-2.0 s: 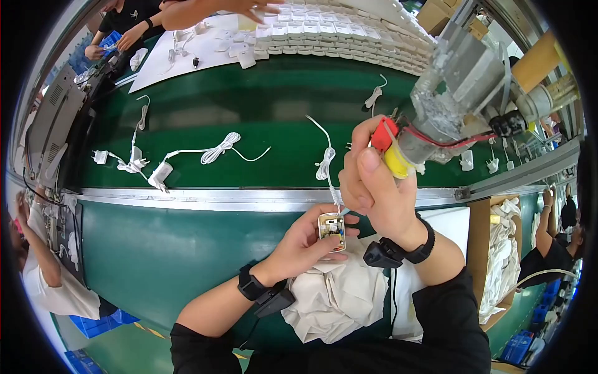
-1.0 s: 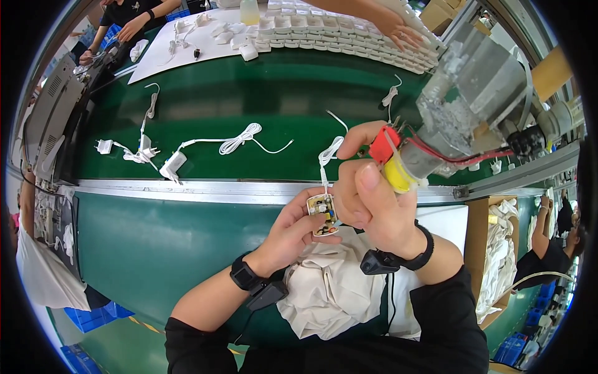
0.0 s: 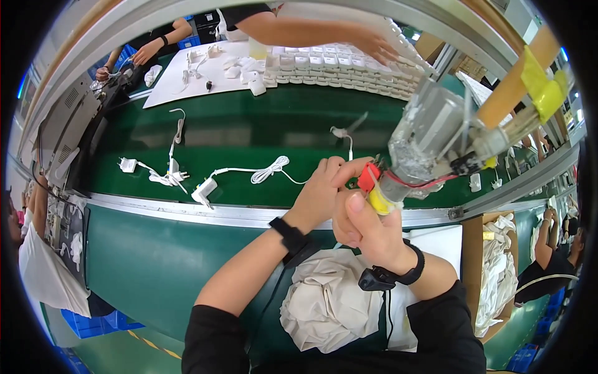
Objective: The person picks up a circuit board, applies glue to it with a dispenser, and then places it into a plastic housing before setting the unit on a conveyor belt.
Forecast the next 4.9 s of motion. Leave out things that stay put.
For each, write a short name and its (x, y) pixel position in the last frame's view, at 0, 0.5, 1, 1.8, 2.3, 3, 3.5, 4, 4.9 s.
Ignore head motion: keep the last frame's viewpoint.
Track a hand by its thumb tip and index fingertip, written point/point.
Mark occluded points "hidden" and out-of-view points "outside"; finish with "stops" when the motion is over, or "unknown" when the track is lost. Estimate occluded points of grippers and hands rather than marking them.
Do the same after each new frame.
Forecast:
glue dispenser with red switch: (407, 170) (380, 159) (366, 143) (399, 138) (404, 141) (395, 146) (374, 155) (335, 164) (297, 157)
white power adapter with cable: (342, 176) (372, 179) (404, 183) stops
white power adapter with cable: (205, 191) (211, 183) (237, 179) (323, 240) (319, 241) (311, 243) (295, 230) (292, 231) (284, 177)
left hand: (354, 192)/(356, 168) (210, 184)/(203, 165) (246, 174)/(236, 172) (331, 237)/(338, 218) (324, 246)/(334, 220) (314, 247)/(323, 220) (291, 230)/(301, 206) (278, 224)/(296, 207) (275, 174)/(274, 152)
right hand: (354, 192)/(341, 182) (334, 199)/(326, 192) (333, 187)/(321, 182) (346, 163)/(337, 157) (342, 158)/(332, 157) (329, 158)/(325, 158) (299, 184)/(310, 182) (276, 186)/(277, 178) (237, 182)/(242, 173)

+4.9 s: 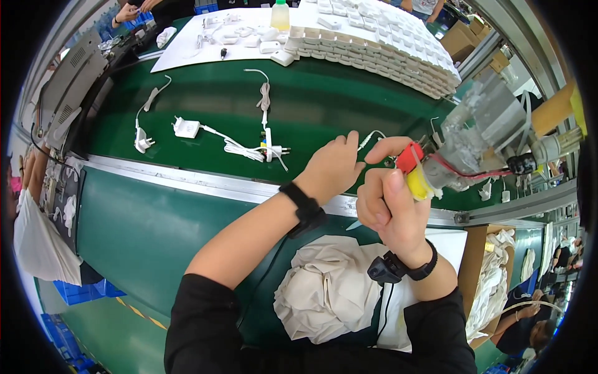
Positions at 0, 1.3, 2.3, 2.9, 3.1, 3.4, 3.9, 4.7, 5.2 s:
glue dispenser with red switch: (454, 161) (442, 150) (442, 146) (411, 127) (391, 138) (367, 136) (329, 135) (309, 122) (305, 99)
white power adapter with cable: (269, 146) (327, 152) (333, 230) (312, 224) (298, 213) (289, 211) (282, 210) (293, 160) (283, 155)
white power adapter with cable: (186, 128) (186, 128) (186, 128) (186, 128) (186, 128) (186, 128) (186, 128) (186, 128) (232, 150)
left hand: (351, 159)/(353, 137) (328, 161)/(323, 141) (340, 238)/(349, 212) (318, 232)/(330, 207) (302, 218)/(314, 196) (291, 214)/(306, 193) (276, 204)/(300, 189) (310, 154)/(304, 137) (246, 159)/(246, 147)
right hand: (397, 169)/(373, 158) (382, 170)/(370, 158) (379, 151)/(371, 148) (343, 138)/(342, 142) (321, 142)/(324, 146) (296, 148)/(306, 149) (257, 159)/(280, 152) (223, 143)/(241, 135) (218, 128)/(234, 121)

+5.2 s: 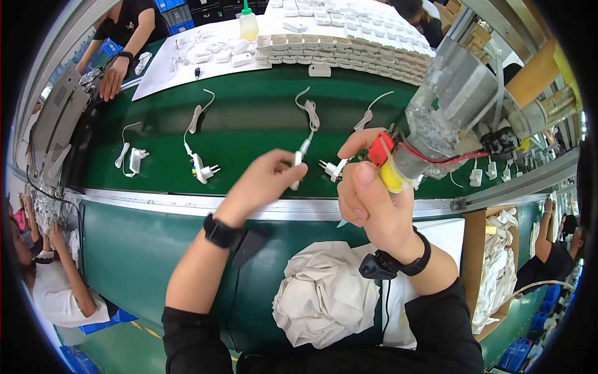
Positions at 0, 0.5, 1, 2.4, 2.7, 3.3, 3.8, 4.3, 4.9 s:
glue dispenser with red switch: (425, 148) (411, 146) (390, 145) (302, 162) (281, 150) (261, 137) (259, 127) (258, 121) (227, 124)
white power adapter with cable: (296, 169) (317, 236) (303, 237) (262, 226) (265, 173) (261, 162) (261, 162) (261, 162) hidden
white power adapter with cable: (201, 169) (201, 169) (201, 169) (201, 169) (201, 169) (212, 170) (201, 183) (244, 242) (236, 244)
left hand: (298, 176)/(292, 164) (321, 240)/(331, 217) (309, 243)/(320, 218) (262, 223)/(283, 205) (283, 184)/(284, 159) (210, 173)/(192, 155) (209, 175)/(215, 168) (249, 246)/(261, 222) (241, 252)/(254, 226)
right hand: (361, 163)/(347, 152) (342, 159)/(334, 151) (318, 159)/(317, 155) (228, 190)/(251, 174) (206, 185)/(228, 164) (183, 171)/(202, 157) (183, 161)/(201, 151) (197, 148)/(215, 145) (173, 154)/(202, 151)

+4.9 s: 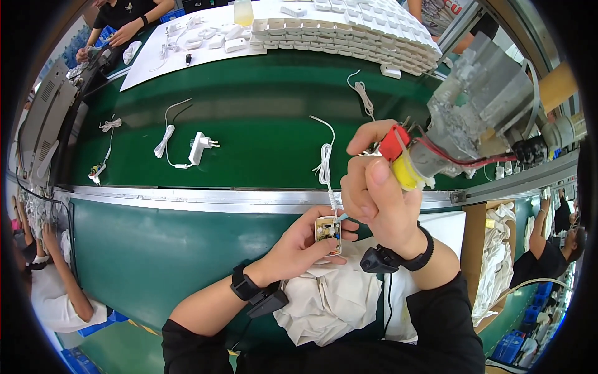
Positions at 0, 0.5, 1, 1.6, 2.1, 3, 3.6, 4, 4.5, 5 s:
glue dispenser with red switch: (445, 150) (426, 170) (408, 174) (389, 170) (494, 181) (508, 183) (503, 164) (508, 186) (505, 188) (479, 181)
white power adapter with cable: (328, 236) (306, 226) (297, 228) (288, 228) (324, 161) hidden hidden hidden hidden hidden
white power adapter with cable: (199, 148) (199, 148) (199, 148) (199, 148) (199, 148) (199, 148) (270, 170) (263, 170) (304, 210) (342, 254)
left hand: (336, 243)/(345, 216) (310, 227)/(318, 201) (295, 228)/(308, 202) (282, 226)/(300, 199) (325, 165)/(316, 139) (330, 291)/(311, 285) (256, 156)/(263, 138) (265, 178)/(258, 163) (309, 204)/(301, 188) (348, 255)/(358, 227)
right hand: (377, 162)/(364, 153) (342, 198)/(337, 178) (308, 200)/(307, 178) (275, 199)/(279, 170) (383, 228)/(339, 177) (426, 234)/(376, 187) (394, 212)/(347, 174) (434, 222)/(389, 189) (447, 207)/(409, 183) (414, 193)/(387, 172)

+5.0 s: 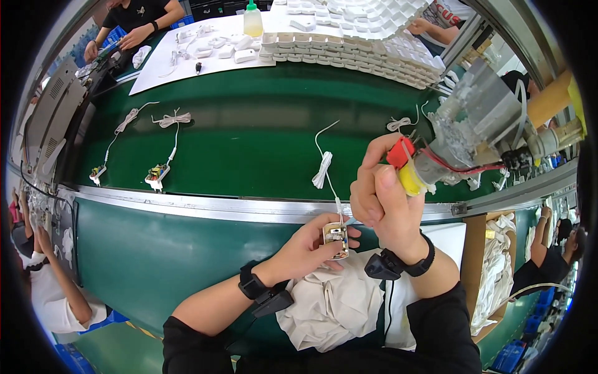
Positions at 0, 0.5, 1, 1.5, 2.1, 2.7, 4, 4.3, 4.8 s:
glue dispenser with red switch: (447, 159) (444, 164) (435, 172) (433, 160) (428, 163) (458, 164) (460, 164) (456, 163) (442, 163)
white power adapter with cable: (335, 240) (339, 240) (321, 222) (316, 216) (314, 217) (323, 159) (357, 154) stops
white power adapter with cable: (157, 176) (157, 176) (157, 176) (157, 176) (157, 176) (157, 176) (342, 250) (340, 251) (316, 221)
left hand: (341, 244)/(351, 219) (341, 250)/(352, 221) (325, 228)/(333, 203) (321, 225)/(331, 200) (316, 219)/(332, 197) (331, 166)/(326, 142) (344, 254)/(352, 228) (341, 257)/(351, 229) (321, 231)/(330, 207)
right hand: (387, 167)/(368, 157) (385, 171)/(373, 166) (373, 188)/(361, 179) (368, 179)/(356, 170) (358, 177)/(340, 160) (393, 189)/(359, 167) (397, 180)/(379, 168) (394, 176)/(378, 166) (377, 183)/(363, 173)

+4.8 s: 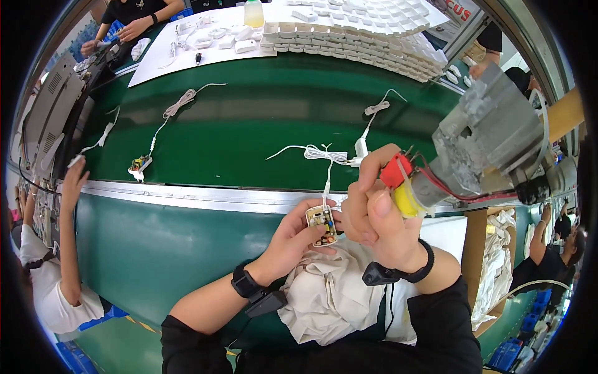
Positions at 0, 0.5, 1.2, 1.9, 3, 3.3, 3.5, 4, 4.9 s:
glue dispenser with red switch: (445, 178) (440, 170) (435, 164) (484, 178) (453, 174) (454, 169) (454, 167) (451, 175) (452, 175)
white power adapter with cable: (321, 225) (314, 223) (296, 222) (363, 159) (363, 159) (363, 159) (363, 159) (363, 159) hidden
white power adapter with cable: (140, 167) (140, 167) (140, 167) (140, 167) (336, 246) (330, 246) (331, 247) (319, 229) (329, 225)
left hand: (324, 228)/(334, 204) (317, 226)/(328, 202) (308, 222)/(326, 198) (273, 140)/(261, 115) (344, 247)/(352, 223) (340, 248)/(347, 219) (339, 248)/(347, 219) (322, 229)/(331, 203) (326, 225)/(338, 200)
right hand: (382, 195)/(368, 180) (364, 200)/(356, 182) (341, 193)/(335, 172) (407, 212)/(379, 189) (393, 180)/(376, 175) (378, 177)/(372, 174) (385, 170)/(371, 169) (386, 183)/(363, 175) (379, 191)/(367, 181)

